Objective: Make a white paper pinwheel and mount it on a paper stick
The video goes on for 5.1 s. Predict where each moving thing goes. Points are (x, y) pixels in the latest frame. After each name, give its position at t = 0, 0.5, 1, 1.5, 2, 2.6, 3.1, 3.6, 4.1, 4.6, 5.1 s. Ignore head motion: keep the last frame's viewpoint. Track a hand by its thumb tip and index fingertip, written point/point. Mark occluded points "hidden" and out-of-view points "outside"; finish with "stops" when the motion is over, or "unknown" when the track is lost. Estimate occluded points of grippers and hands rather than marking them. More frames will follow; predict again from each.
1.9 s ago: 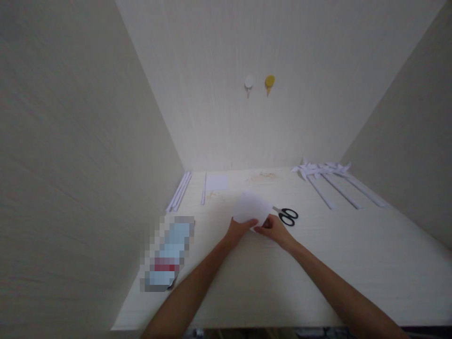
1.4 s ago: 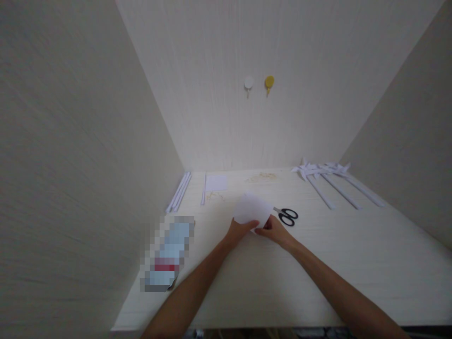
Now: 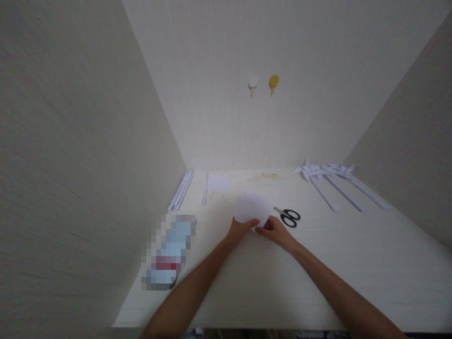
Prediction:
left hand: (258, 220)/(254, 212) (256, 217)/(253, 211) (255, 216)/(252, 211) (240, 204)/(244, 206) (252, 213)/(250, 210) (257, 217)/(257, 219) (257, 218)/(255, 216) (253, 214)/(251, 209) stops
right hand: (254, 230)/(255, 227) (254, 229)/(261, 233) (254, 228)/(258, 232) (256, 224)/(259, 229) (270, 210)/(270, 216) (262, 217)/(261, 230) (257, 224)/(258, 233) (256, 229)/(259, 231) stops

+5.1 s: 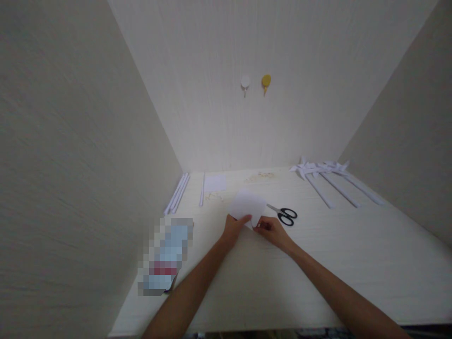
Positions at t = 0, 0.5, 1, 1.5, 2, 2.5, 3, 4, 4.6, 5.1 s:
right hand: (254, 228)/(255, 230) (254, 229)/(256, 230) (253, 227)/(255, 229) (253, 228)/(259, 233) (252, 229)/(255, 236) (266, 210)/(267, 217) (260, 216)/(262, 228) (252, 229)/(256, 231) stops

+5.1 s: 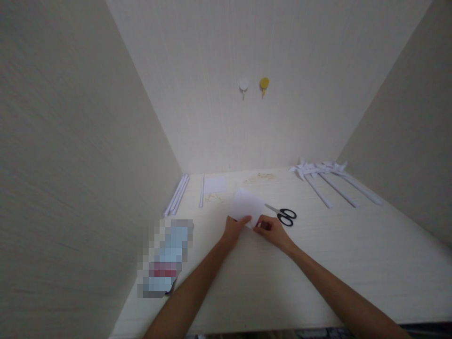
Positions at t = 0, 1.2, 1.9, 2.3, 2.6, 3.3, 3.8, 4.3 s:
left hand: (251, 216)/(249, 212) (252, 218)/(251, 213) (247, 213)/(246, 210) (241, 209)/(241, 209) (244, 210)/(243, 210) (250, 215)/(249, 214) stops
right hand: (254, 228)/(257, 230) (252, 229)/(259, 234) (252, 229)/(259, 235) (256, 227)/(254, 222) (254, 231)/(251, 227) (258, 220)/(259, 222) stops

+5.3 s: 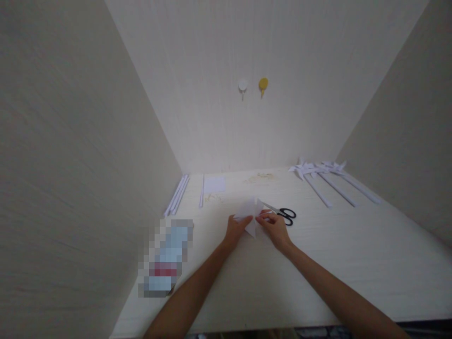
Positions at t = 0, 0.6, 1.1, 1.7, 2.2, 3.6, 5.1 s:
white square paper sheet: (253, 216) (253, 215) (255, 215) (255, 228) (257, 228) (258, 231) (250, 216)
left hand: (251, 217)/(248, 215) (254, 218)/(253, 219) (254, 218)/(251, 216) (257, 226)/(254, 217) (257, 226)/(252, 212) (258, 230)/(255, 217) (250, 217)/(246, 212)
right hand: (256, 217)/(257, 220) (257, 218)/(261, 216) (259, 217)/(272, 204) (259, 228)/(264, 204) (260, 223)/(267, 202) (259, 226)/(263, 204) (255, 221)/(256, 222)

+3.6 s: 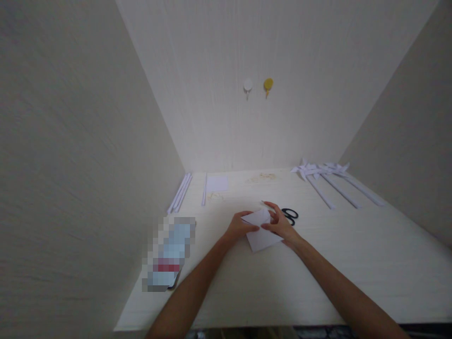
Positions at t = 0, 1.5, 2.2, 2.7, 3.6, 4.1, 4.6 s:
white square paper sheet: (260, 230) (252, 215) (253, 215) (253, 214) (256, 220) (257, 227) (258, 231)
left hand: (260, 229)/(257, 216) (253, 216)/(248, 211) (255, 217)/(250, 213) (255, 217)/(251, 213) (255, 218)/(250, 207) (257, 225)/(250, 206) (257, 230)/(253, 209)
right hand: (262, 225)/(265, 203) (257, 220)/(258, 221) (258, 217)/(260, 221) (257, 216)/(260, 221) (261, 219)/(269, 212) (260, 223)/(268, 208) (260, 224)/(268, 207)

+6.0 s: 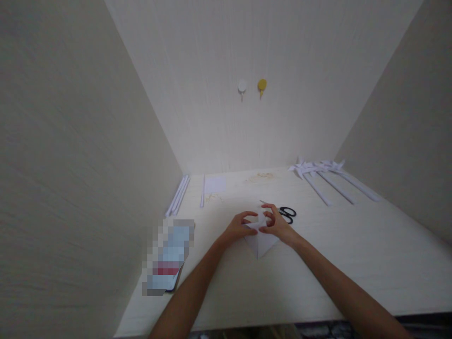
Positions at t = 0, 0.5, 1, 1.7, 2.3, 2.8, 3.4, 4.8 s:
white square paper sheet: (259, 235) (255, 218) (252, 215) (253, 217) (255, 218) (255, 219) (255, 221) (256, 225)
left hand: (258, 234)/(257, 216) (251, 218)/(244, 205) (248, 215)/(241, 205) (251, 217)/(245, 208) (254, 220)/(249, 210) (255, 221)/(251, 211) (254, 222)/(250, 211) (252, 217)/(247, 207)
right hand: (260, 229)/(263, 208) (267, 209)/(265, 204) (263, 223)/(258, 221) (258, 219)/(260, 223) (257, 219)/(257, 222) (257, 219)/(258, 223) (256, 221)/(259, 225) (260, 223)/(264, 203)

